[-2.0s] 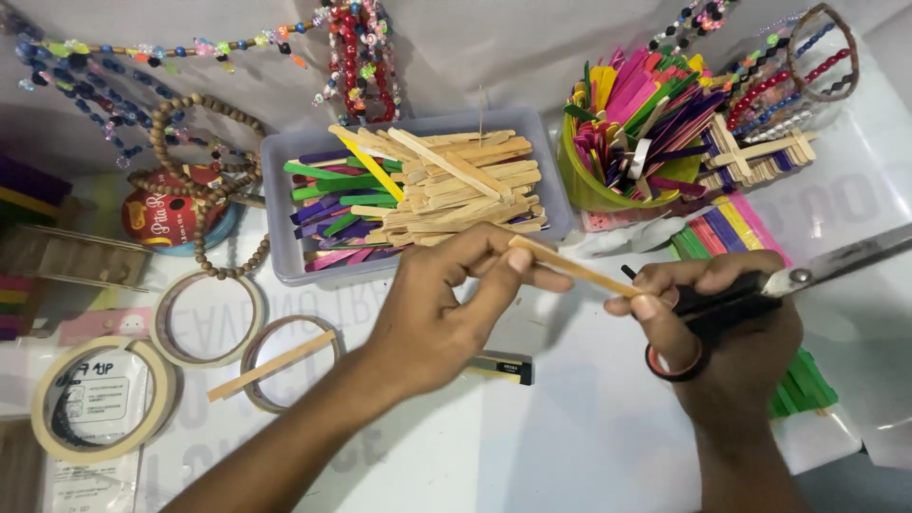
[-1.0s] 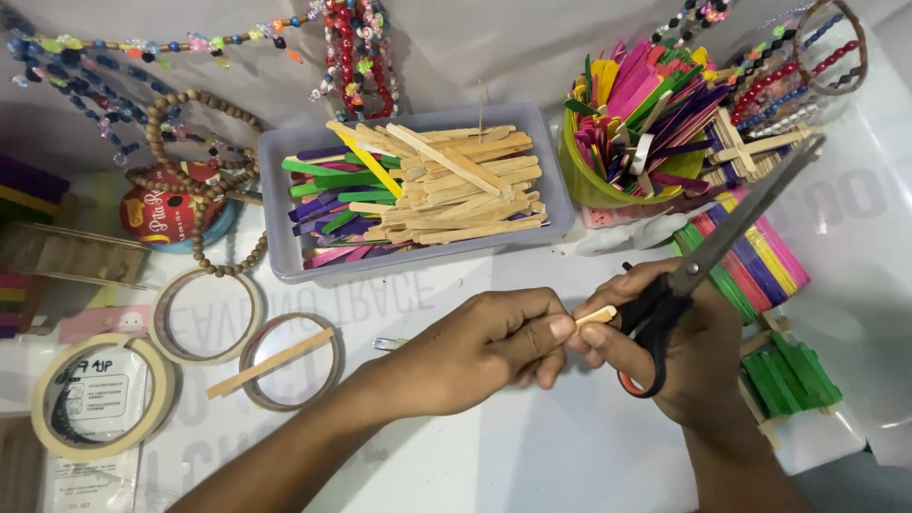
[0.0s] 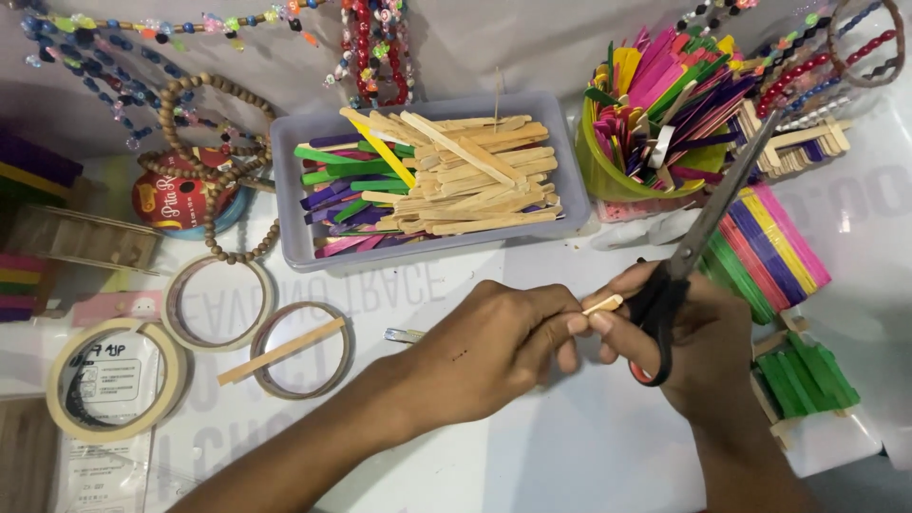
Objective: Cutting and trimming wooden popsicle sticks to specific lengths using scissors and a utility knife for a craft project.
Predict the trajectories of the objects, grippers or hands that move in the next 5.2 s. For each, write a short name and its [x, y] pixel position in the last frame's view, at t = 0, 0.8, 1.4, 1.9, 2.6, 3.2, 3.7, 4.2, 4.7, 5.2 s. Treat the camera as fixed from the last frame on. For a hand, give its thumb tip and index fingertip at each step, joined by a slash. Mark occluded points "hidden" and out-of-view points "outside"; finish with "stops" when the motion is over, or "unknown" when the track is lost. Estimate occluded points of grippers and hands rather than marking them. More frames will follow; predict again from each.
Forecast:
black and red scissors: [674, 274] [587, 334] [581, 331] [576, 325] [572, 321] [591, 317] [598, 315] [573, 324] [569, 346] [585, 343]
plain wooden popsicle stick: [573, 322] [529, 299] [529, 297] [525, 295] [524, 293] [506, 290] [401, 314] [307, 357] [314, 362] [314, 362]
pair of pale wooden popsicle sticks: hidden hidden hidden hidden hidden hidden hidden hidden [455, 152] [476, 122]
left hand: [579, 321]/[590, 345] [511, 302]/[543, 327] [462, 319]/[562, 297] [454, 318]/[550, 301] [459, 326]/[539, 314] [464, 303]/[503, 314] [408, 322]/[387, 316] [308, 345]/[314, 315] [439, 162]/[455, 134] [438, 141]/[446, 128]
right hand: [593, 318]/[612, 295] [572, 437]/[552, 362] [564, 430]/[548, 350] [568, 427]/[544, 353] [561, 424]/[544, 353] [551, 412]/[558, 344] [554, 391]/[564, 321] [542, 384]/[554, 322] [580, 394]/[560, 331] [619, 406]/[564, 324]

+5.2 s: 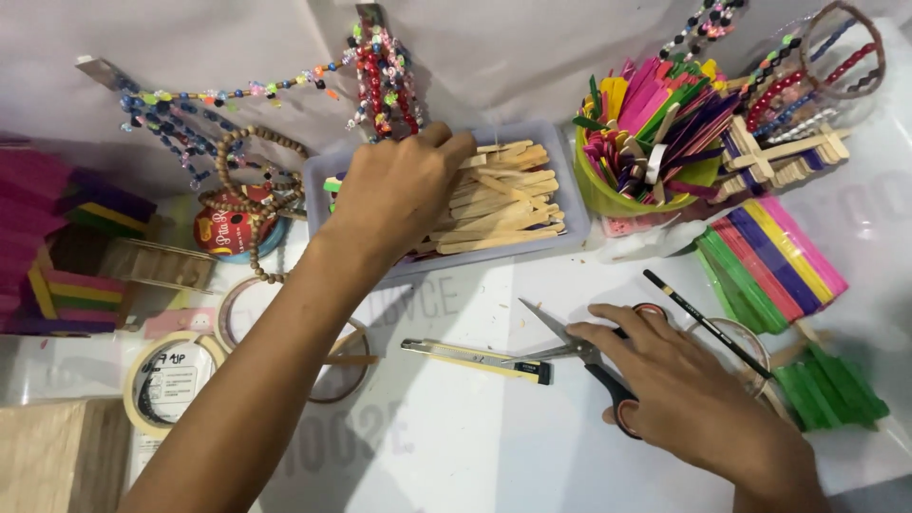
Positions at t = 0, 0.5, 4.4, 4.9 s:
black and red scissors: [587, 351] [563, 348] stops
pair of pale wooden popsicle sticks: [477, 151] [590, 328] [536, 412] [545, 425]
left hand: [445, 169]/[451, 158] [563, 350]/[574, 328] [535, 410]/[551, 442] [546, 424]/[557, 458]
right hand: [628, 414]/[571, 333] [609, 320]/[592, 275] unknown

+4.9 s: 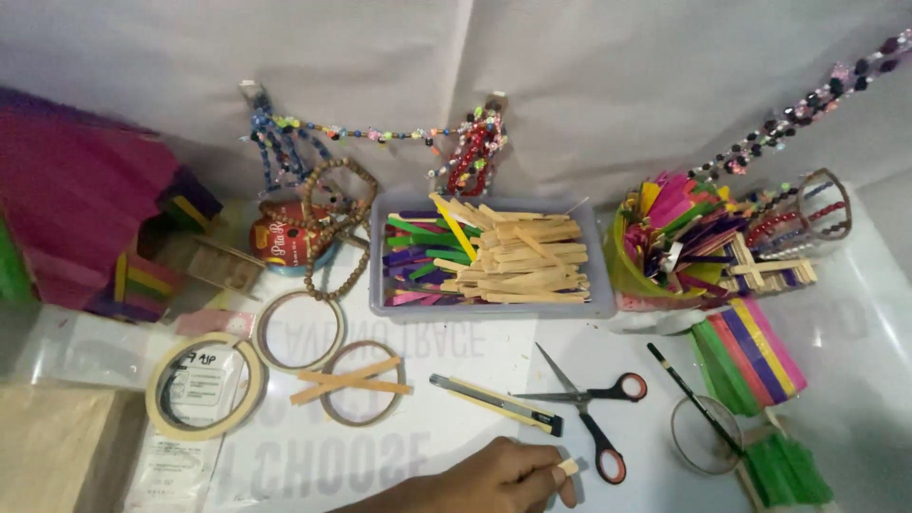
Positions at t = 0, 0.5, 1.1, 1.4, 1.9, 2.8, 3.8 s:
black and red scissors: [581, 398] [581, 398] [592, 426] [603, 427] [616, 442] [632, 384] [640, 377]
pair of pale wooden popsicle sticks: [561, 470] [560, 449] [628, 342] [622, 343] [588, 306] [567, 325] [581, 396]
black pencil: [694, 399] [694, 399] [694, 399] [694, 399] [643, 410] [690, 367] [690, 367]
left hand: [563, 470]/[570, 503] [561, 445]/[573, 479] [632, 338]/[659, 364] [622, 343]/[644, 355] [585, 297]/[619, 330] [565, 320]/[580, 339] [585, 390]/[572, 407]

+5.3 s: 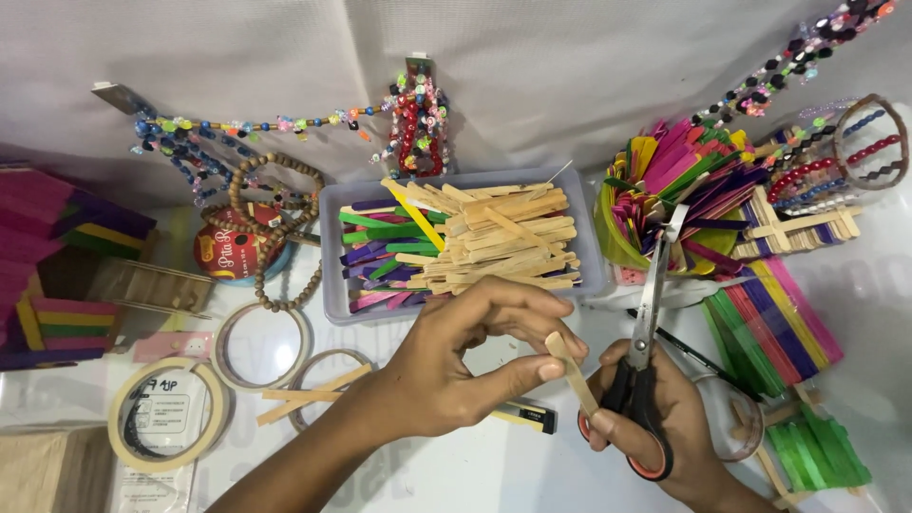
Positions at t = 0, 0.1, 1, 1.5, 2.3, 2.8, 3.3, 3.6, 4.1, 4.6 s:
black and red scissors: [637, 363] [637, 363] [643, 367] [631, 383] [620, 391] [617, 392] [613, 393] [608, 393] [604, 379] [604, 376]
pair of pale wooden popsicle sticks: [574, 375] [573, 375] [565, 369] [554, 380] [543, 385] [540, 381] [536, 376] [534, 376] [529, 378] [527, 377]
left hand: [558, 370]/[564, 315] [556, 372]/[571, 317] [537, 333]/[578, 342] [536, 343]/[566, 382] [523, 345]/[529, 383] [506, 323]/[528, 363] [504, 328]/[516, 365] [506, 330]/[512, 363] [489, 304]/[501, 341] [472, 297]/[488, 333]
right hand: [594, 410]/[603, 365] [593, 408]/[603, 366] [591, 409]/[612, 363] [578, 421]/[598, 373] [564, 421]/[588, 381] [559, 425]/[587, 383] [556, 424]/[584, 381] [550, 424]/[581, 381] [554, 419]/[576, 374] [556, 419]/[577, 375]

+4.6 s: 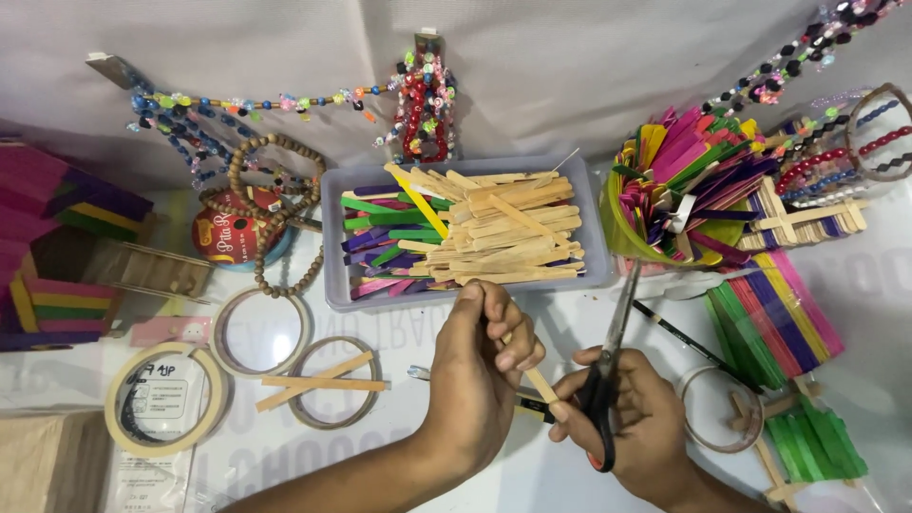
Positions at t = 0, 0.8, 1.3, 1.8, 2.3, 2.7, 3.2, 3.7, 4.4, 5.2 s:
black and red scissors: [606, 368] [596, 368] [660, 360] [660, 369] [592, 405] [592, 403] [595, 401] [595, 401] [605, 404] [663, 376]
pair of pale wooden popsicle sticks: [529, 368] [543, 405] [571, 395] [565, 378] [556, 365] [554, 370] [554, 369] [553, 367] [552, 369] [577, 405]
left hand: [474, 286]/[491, 323] [539, 400]/[524, 427] [582, 379]/[552, 422] [566, 364]/[546, 406] [554, 358]/[545, 386] [555, 360]/[542, 390] [553, 356]/[541, 398] [551, 356]/[540, 392] [546, 358]/[538, 398] [538, 429]/[562, 432]
right hand: [557, 410]/[578, 366] [569, 412]/[576, 366] [605, 401]/[631, 358] [608, 425]/[622, 357] [578, 511]/[561, 409] [590, 512]/[556, 399] [593, 509]/[561, 400] [583, 501]/[559, 390] [577, 489]/[569, 393] [598, 413]/[615, 385]

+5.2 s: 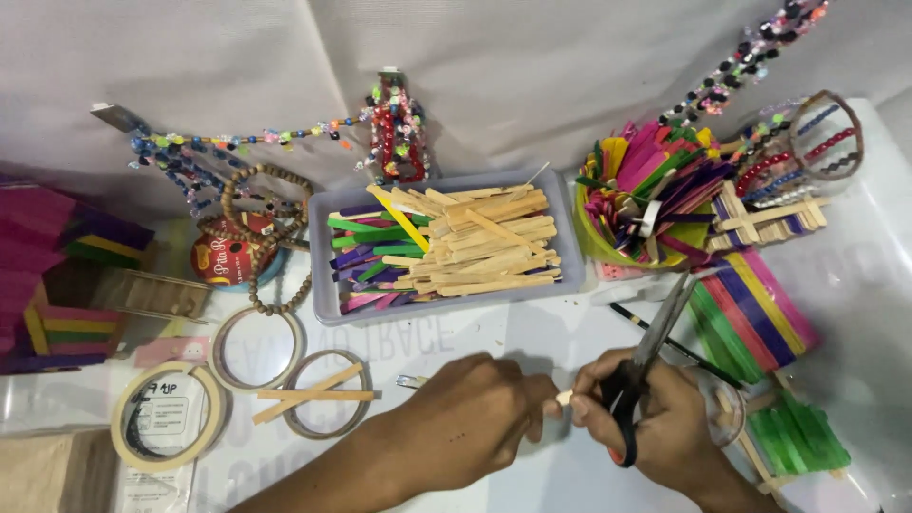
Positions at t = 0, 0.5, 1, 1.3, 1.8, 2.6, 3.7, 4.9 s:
black and red scissors: [636, 370] [613, 376] [615, 374] [587, 388] [610, 369] [620, 374] [557, 392] [564, 377]
pair of pale wooden popsicle sticks: [553, 402] [516, 354] [498, 382] [533, 416] [539, 396] [521, 331] [506, 378] [505, 364]
left hand: [514, 425]/[537, 427] [486, 329]/[516, 329] [444, 352]/[487, 362] [532, 418]/[511, 433] [541, 381]/[530, 434] [497, 276]/[519, 303] [509, 364]/[491, 419] [525, 349]/[490, 384]
right hand: [576, 409]/[591, 382] [552, 403]/[579, 393] [557, 409]/[582, 391] [546, 425]/[569, 403] [568, 417]/[575, 379] [554, 413]/[577, 372] [550, 477]/[541, 409] [566, 462]/[535, 372]

